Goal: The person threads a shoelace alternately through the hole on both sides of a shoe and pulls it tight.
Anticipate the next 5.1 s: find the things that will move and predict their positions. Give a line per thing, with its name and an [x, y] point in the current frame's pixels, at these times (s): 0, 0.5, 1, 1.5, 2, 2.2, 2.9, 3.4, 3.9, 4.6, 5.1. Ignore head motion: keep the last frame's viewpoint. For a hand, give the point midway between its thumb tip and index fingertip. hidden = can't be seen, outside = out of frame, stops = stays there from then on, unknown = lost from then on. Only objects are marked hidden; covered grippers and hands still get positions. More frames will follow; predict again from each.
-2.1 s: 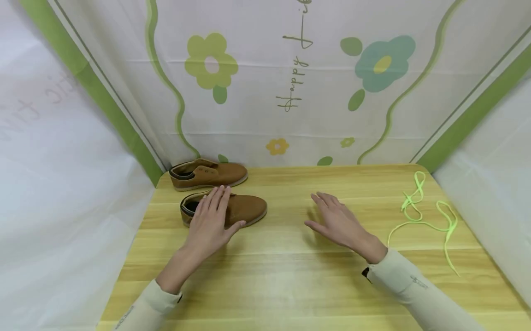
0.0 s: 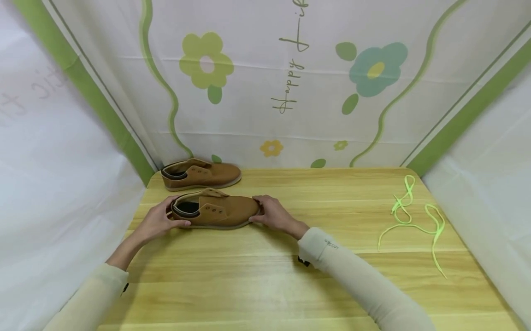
brown leather shoe: [217, 211] [228, 210] [251, 211] [269, 219] [272, 225] [272, 225] [273, 225] [273, 225] [273, 225] [277, 226] [278, 226]
neon green shoelace: [433, 225] [433, 225] [433, 225] [433, 225] [433, 225] [433, 225] [433, 225] [433, 225] [433, 225] [435, 219] [428, 215]
left hand: [183, 210] [194, 210] [217, 210] [238, 220] [241, 226] [242, 226] [249, 214] [260, 219] [268, 221] [277, 226] [277, 227]
right hand: [249, 209] [261, 207] [284, 208] [304, 215] [307, 222] [307, 222] [324, 222] [361, 227] [379, 235] [375, 244] [354, 234]

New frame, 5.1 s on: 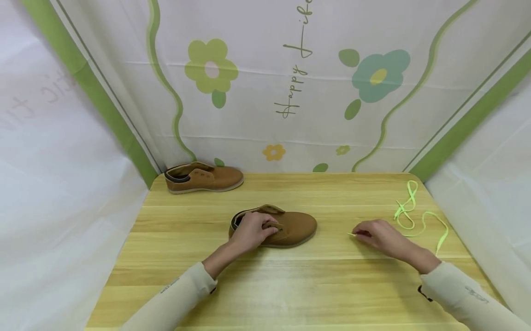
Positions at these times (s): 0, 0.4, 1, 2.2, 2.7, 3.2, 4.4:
neon green shoelace: [431, 221] [424, 219] [413, 229] [392, 234] [389, 234] stops
right hand: [356, 238] [340, 240] [313, 246] [286, 240] [285, 238] [285, 234] [280, 232]

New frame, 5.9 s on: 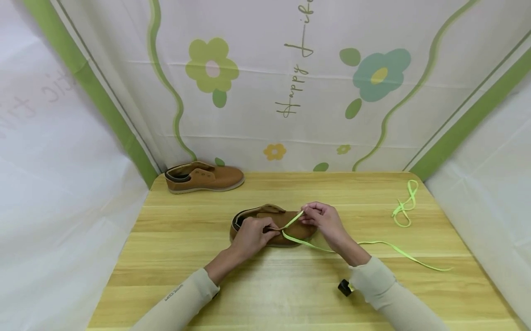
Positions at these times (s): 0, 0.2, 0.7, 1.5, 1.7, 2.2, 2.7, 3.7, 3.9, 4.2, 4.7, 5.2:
neon green shoelace: [363, 244] [336, 251] [317, 253] [310, 250] [306, 248] [300, 243] [300, 242] [302, 240] stops
left hand: [279, 235] [279, 235] [279, 234] [279, 234] [279, 234] [279, 234] [280, 234] [279, 209] stops
right hand: [303, 211] [310, 208] [327, 205] [343, 205] [348, 204] [361, 199] [357, 196] [328, 201] [324, 204] [316, 207] [305, 213] [294, 216]

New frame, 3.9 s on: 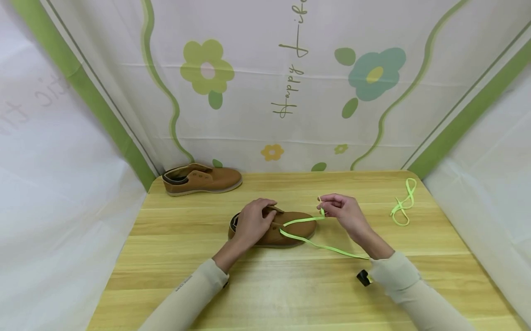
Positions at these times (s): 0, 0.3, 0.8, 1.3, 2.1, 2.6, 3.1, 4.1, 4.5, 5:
right hand: [322, 204] [314, 208] [302, 213] [291, 217] [286, 218] [284, 218] [282, 216] [280, 213] stops

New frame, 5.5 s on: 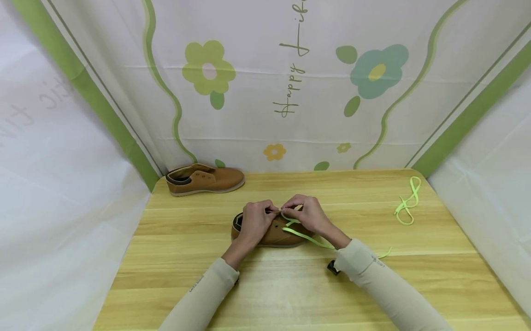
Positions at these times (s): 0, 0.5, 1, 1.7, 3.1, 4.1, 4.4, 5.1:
neon green shoelace: [303, 235] [299, 234] [298, 233] [288, 230] [300, 208] [295, 207] stops
left hand: [280, 212] [279, 212] [280, 212] [280, 212] [281, 212] [278, 210] [274, 212] [275, 224]
right hand: [282, 212] [296, 197] [318, 186] [346, 187] [379, 196] [367, 187] [354, 187] [326, 199]

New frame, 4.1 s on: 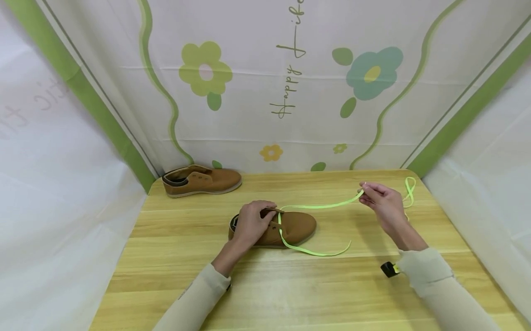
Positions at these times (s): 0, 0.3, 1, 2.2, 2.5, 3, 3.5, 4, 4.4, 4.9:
left hand: [275, 211] [271, 212] [272, 225] [272, 226] [272, 226] [272, 227] [272, 227] [271, 228] [272, 231] [271, 233]
right hand: [363, 187] [351, 187] [323, 199] [284, 235] [282, 237] [279, 237] [277, 235] [277, 230] stops

